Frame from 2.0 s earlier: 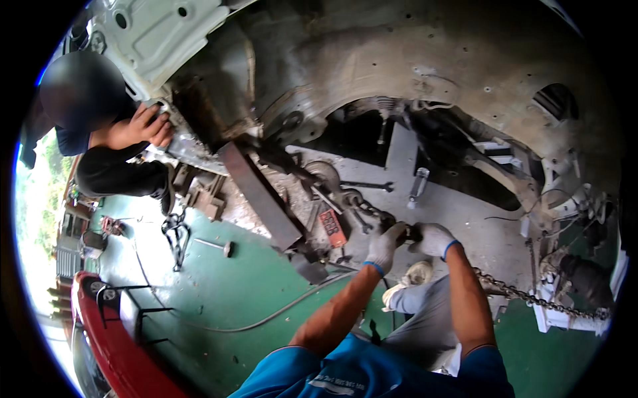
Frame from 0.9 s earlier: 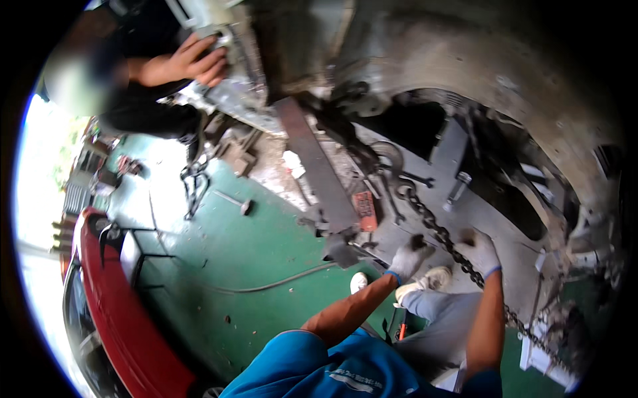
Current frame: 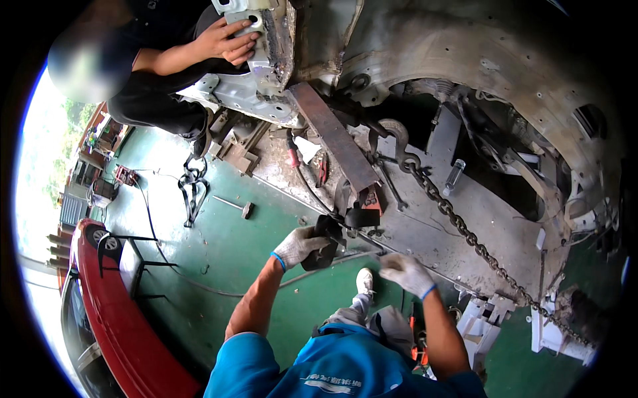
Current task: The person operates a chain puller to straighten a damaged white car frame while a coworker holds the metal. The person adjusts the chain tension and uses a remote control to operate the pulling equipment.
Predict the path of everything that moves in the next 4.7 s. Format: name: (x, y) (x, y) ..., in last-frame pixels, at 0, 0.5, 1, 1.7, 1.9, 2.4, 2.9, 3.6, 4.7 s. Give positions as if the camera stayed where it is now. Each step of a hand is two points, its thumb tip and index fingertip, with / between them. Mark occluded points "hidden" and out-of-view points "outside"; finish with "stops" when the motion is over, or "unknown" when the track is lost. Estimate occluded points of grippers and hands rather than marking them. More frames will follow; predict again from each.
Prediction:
black webbing strap: (327, 237) (327, 255) (318, 248) (317, 283) (324, 305) (327, 281) (348, 267) (332, 229) (345, 220)
left hand: (325, 242)/(325, 241) (320, 295)/(325, 291) (285, 295)/(285, 290) (291, 292)/(291, 294) (307, 313)/(305, 305) (327, 327)/(336, 301) (345, 224)/(349, 211) (324, 241)/(325, 228) (340, 206)/(344, 203)
right hand: (382, 271)/(383, 265) (335, 229)/(349, 221) (329, 232)/(323, 232) (302, 379)/(309, 380) (312, 377)/(316, 379) (330, 341)/(341, 336) (338, 313)/(342, 314) (327, 226)/(333, 221) (347, 230)/(354, 222)

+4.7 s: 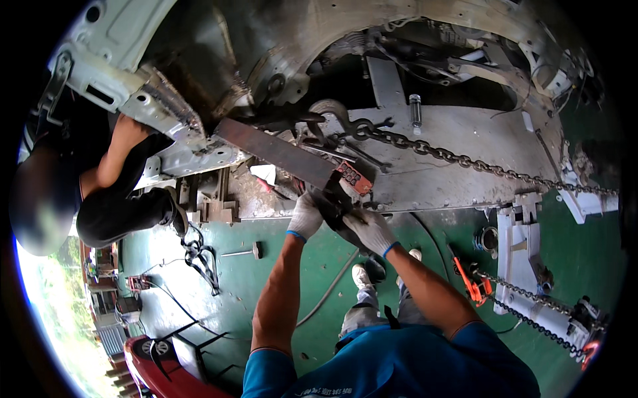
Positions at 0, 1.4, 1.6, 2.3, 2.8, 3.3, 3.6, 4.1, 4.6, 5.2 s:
black webbing strap: (337, 215) (344, 266) (335, 259) (301, 273) (369, 213) (346, 190) (377, 219) (399, 235) (345, 345) (426, 256)
metal pulling ring clamp: hidden (367, 216) (370, 214) (349, 228) (437, 287) (443, 274) (435, 279) (436, 277) (340, 193) (472, 300)
left hand: (327, 204)/(329, 200) (334, 245)/(338, 240) (333, 255)/(337, 249) (296, 264)/(300, 259) (312, 259)/(312, 256) (274, 304)/(267, 301) (353, 277)/(347, 265) (436, 303)/(429, 298) outside (377, 301)/(365, 282)
right hand: (345, 222)/(347, 212) (423, 280)/(427, 278) (376, 221)/(378, 215) (340, 237)/(343, 229) (424, 301)/(424, 286) (432, 287)/(436, 276) (427, 292)/(430, 276) (433, 276)/(436, 268) (349, 200)/(352, 191) (465, 300)/(466, 296)

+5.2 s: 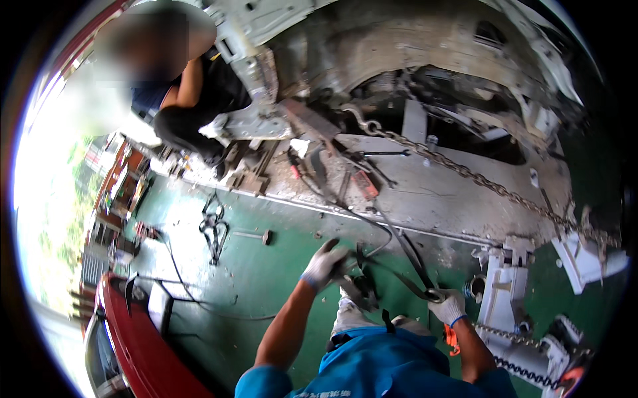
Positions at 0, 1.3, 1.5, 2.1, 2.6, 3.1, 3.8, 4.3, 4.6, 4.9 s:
black webbing strap: (401, 244) (322, 287) (304, 312) (256, 275) (300, 263) (270, 304) (305, 238) (299, 223) (321, 200) (322, 188)
metal pulling ring clamp: (436, 296) (492, 294) (485, 281) (449, 219) (448, 205) (448, 205) (448, 205) (448, 205) hidden hidden
left hand: (346, 250)/(343, 242) (143, 253)/(142, 251) (110, 282)/(116, 283) (219, 288)/(220, 289) (273, 295)/(273, 295) (172, 359)/(173, 355) (287, 203)/(301, 201) (274, 177)/(281, 184) (316, 167)/(319, 169) (311, 169)/(313, 170)
right hand: (430, 298)/(432, 297) (481, 298)/(485, 299) (478, 291)/(483, 291) (455, 226)/(456, 224) (380, 258)/(382, 265) (369, 228)/(370, 230) (306, 262)/(323, 264) (331, 237)/(331, 227) (365, 133)/(369, 134) (356, 107)/(359, 103)

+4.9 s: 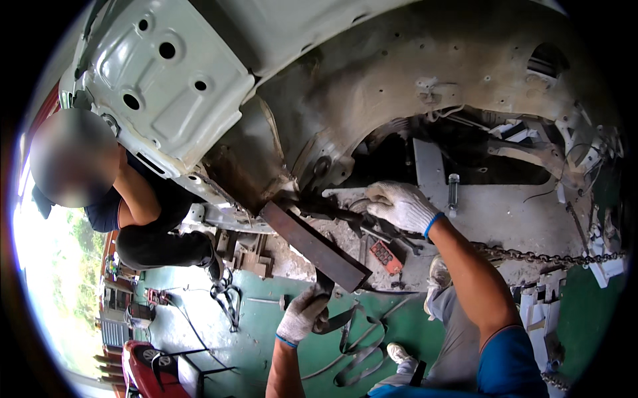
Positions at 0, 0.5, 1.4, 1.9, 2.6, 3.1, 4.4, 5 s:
black webbing strap: (345, 323) (327, 318) (331, 319) (324, 332) (330, 324) (334, 339) (348, 287) (353, 290)
left hand: (325, 302)/(328, 298) (329, 294)/(336, 287) (339, 302)/(348, 285) (327, 293)/(335, 296) (344, 278)/(339, 285) (344, 289)/(344, 282) (349, 229)/(356, 223) (348, 221)/(357, 224)
right hand: (371, 206)/(373, 195) (389, 188)/(384, 180) (355, 210)/(351, 201) (371, 269)/(362, 260) (357, 265)/(341, 259) (350, 265)/(347, 256) (346, 226)/(340, 220) (347, 218)/(336, 205)

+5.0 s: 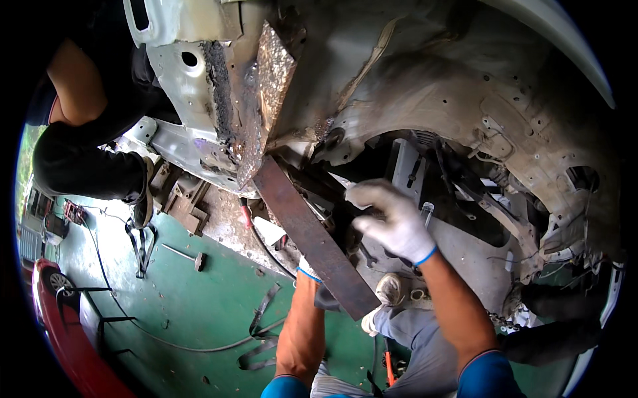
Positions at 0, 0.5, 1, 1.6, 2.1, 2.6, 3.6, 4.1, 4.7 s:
black webbing strap: (325, 298) (327, 300) (325, 302) (322, 300) (322, 298) (321, 299) (327, 299) (314, 308) (357, 244)
left hand: (345, 217)/(352, 223) (346, 227)/(353, 225) (350, 215)/(353, 218) (344, 215)/(352, 214) (347, 211)/(353, 213) (319, 344)/(322, 334) (309, 354)/(326, 333) (298, 381)/(302, 376) (298, 359)/(309, 342)
right hand: (362, 218)/(355, 197) (369, 212)/(362, 203) (371, 228)/(365, 205) (377, 216)/(374, 202) (365, 207)/(360, 202) (388, 158)/(389, 155) (565, 211)/(565, 206) (382, 223)/(390, 186) (442, 91)/(452, 103)

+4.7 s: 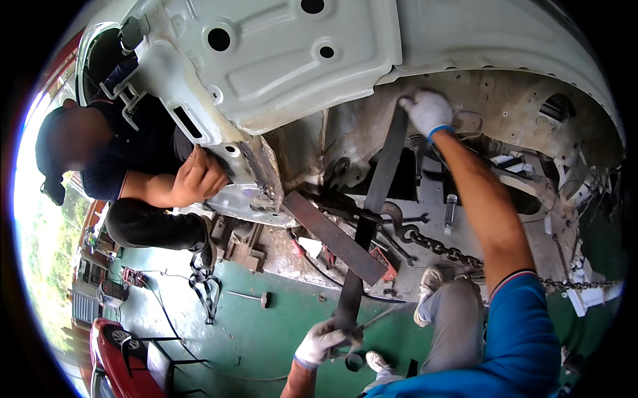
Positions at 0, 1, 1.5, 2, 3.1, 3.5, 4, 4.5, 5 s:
black webbing strap: (365, 234) (367, 330) (412, 306) (386, 293) (379, 283) (374, 245) (384, 277) (382, 270) (381, 281)
left hand: (340, 334)/(352, 325) (376, 347)/(386, 342) (391, 300)/(385, 301) (388, 282)/(405, 280) (365, 322)/(363, 303) (371, 298)/(375, 286) (369, 296)/(370, 288) (378, 302)/(374, 286) (378, 310)/(376, 299)
right hand: (398, 102)/(413, 106) (551, 212)/(543, 209) (448, 357)/(439, 357) (391, 375)/(389, 359) (383, 295)/(380, 293) (372, 285)/(375, 284) (388, 297)/(380, 284) (388, 307)/(378, 294) (385, 321)/(379, 295)

